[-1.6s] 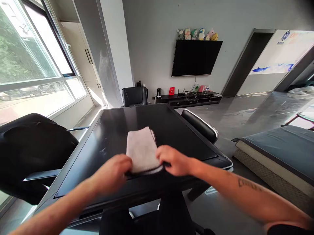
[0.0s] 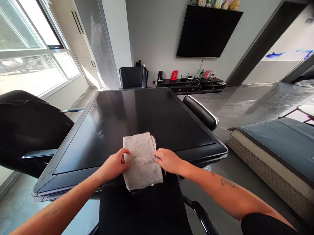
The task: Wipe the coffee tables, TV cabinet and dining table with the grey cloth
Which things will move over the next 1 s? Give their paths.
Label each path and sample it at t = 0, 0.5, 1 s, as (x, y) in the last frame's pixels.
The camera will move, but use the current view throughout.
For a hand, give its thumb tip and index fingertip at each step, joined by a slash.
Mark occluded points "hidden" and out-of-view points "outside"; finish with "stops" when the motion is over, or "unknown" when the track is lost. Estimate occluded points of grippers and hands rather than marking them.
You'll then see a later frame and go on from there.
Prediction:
grey cloth: (142, 161) (139, 178) (141, 185)
left hand: (128, 167)/(130, 156) (128, 193)/(127, 175) (121, 188)/(126, 173)
right hand: (156, 161)/(152, 158) (157, 185)/(157, 168) (160, 183)/(155, 168)

